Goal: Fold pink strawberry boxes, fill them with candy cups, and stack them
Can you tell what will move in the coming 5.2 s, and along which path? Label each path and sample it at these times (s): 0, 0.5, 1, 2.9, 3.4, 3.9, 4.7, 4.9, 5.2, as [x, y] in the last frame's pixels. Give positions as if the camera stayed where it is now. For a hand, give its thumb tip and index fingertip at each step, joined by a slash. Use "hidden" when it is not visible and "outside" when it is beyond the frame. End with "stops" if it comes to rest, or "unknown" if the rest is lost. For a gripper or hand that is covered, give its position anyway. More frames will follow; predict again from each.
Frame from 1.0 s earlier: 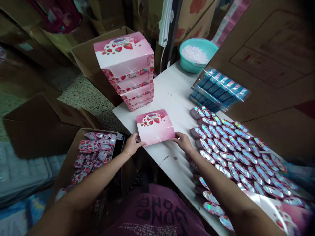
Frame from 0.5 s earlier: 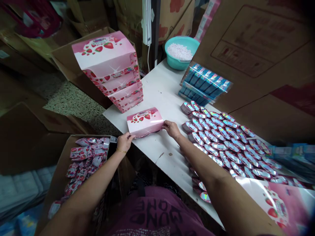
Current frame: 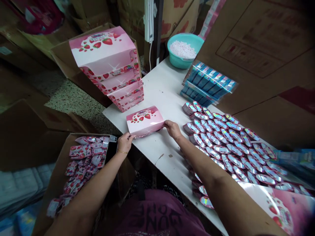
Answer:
pink strawberry box: [145, 123] [147, 122] [144, 122] [75, 18] hidden hidden hidden hidden [86, 22]
pink strawberry folding box: [281, 210] [281, 210] [281, 210] hidden outside outside outside hidden hidden
left hand: [135, 135]/[133, 138] [136, 137]/[135, 138] [140, 137]/[130, 127] [39, 21]/[48, 21] unknown
right hand: [165, 125]/[163, 127] [165, 127]/[164, 128] [155, 130]/[148, 120] [120, 41]/[131, 35] outside outside outside unknown

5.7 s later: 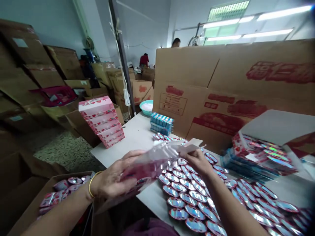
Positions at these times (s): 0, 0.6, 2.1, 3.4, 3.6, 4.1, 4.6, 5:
pink strawberry folding box: [145, 170] [115, 137] [128, 153] [130, 161] [130, 161] [128, 161] [134, 163] [130, 167]
left hand: [135, 178]/[146, 163] [93, 149]/[97, 145] [129, 168]/[130, 154] [127, 156]/[119, 148] [125, 155]/[120, 149] [121, 154]/[123, 152] [125, 154]/[127, 153] [127, 158]/[129, 156]
right hand: [179, 155]/[176, 156] [130, 129]/[133, 131] [136, 148]/[133, 144] [136, 153]/[136, 153] [137, 153]/[136, 153] [139, 153]/[132, 151] [139, 152]/[130, 150] [139, 156]/[133, 153]

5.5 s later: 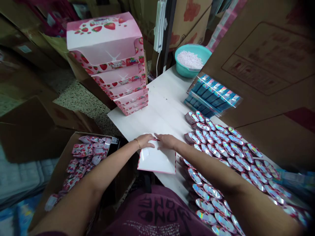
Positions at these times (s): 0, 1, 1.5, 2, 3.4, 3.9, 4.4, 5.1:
pink strawberry folding box: [157, 156] [150, 150] [152, 150] [148, 141] [151, 148] [152, 148] [154, 147] [149, 144]
right hand: [160, 148]/[156, 136] [158, 153]/[156, 138] [155, 162]/[153, 152] [163, 149]/[161, 144] [161, 149]/[156, 147] [162, 149]/[156, 145] [155, 156]/[150, 151] [183, 116]/[189, 107]

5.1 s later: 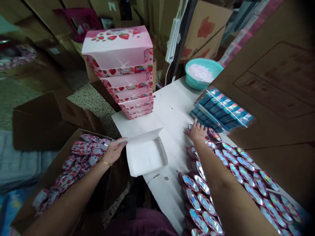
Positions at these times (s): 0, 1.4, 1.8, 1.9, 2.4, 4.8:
pink strawberry folding box: [146, 154] hidden hidden [147, 146] stops
first pair of foil-topped candy cups: [197, 131] [155, 142] stops
second pair of foil-topped candy cups: [212, 138] [203, 136] [195, 135] [195, 135] [155, 158] [156, 156]
right hand: [186, 128]/[193, 120] [204, 138]/[202, 129] [191, 141]/[192, 125] [191, 138]/[193, 124] [155, 165]/[146, 155] [173, 179]/[190, 169]

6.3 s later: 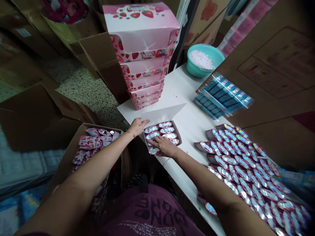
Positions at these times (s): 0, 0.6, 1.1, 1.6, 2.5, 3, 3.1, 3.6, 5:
pink strawberry folding box: [161, 134] [164, 136] [165, 133] [164, 141] [167, 143] [167, 143] [167, 143] [166, 142] [168, 139]
left hand: [150, 120]/[147, 126] [149, 136]/[148, 128] unknown
right hand: [156, 155]/[148, 140] [180, 141]/[177, 133] [178, 135]/[175, 133] [182, 132]/[175, 128] [184, 147]/[181, 138] [178, 152]/[174, 144] [180, 153]/[175, 147] [172, 156]/[169, 138] [178, 149]/[179, 141]

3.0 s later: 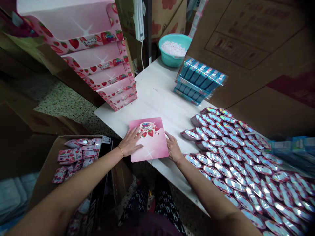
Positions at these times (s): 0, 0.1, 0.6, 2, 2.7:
pink strawberry folding box: [148, 139] [148, 139] [147, 138] [148, 134] [147, 132]
left hand: [143, 145]/[144, 131] [144, 146]/[145, 132] [142, 151]/[144, 133] [138, 150]/[131, 136] [133, 145]/[131, 147]
right hand: [161, 146]/[157, 139] [164, 147]/[158, 141] [155, 152]/[150, 134] [160, 143]/[161, 134] [164, 139]/[164, 141]

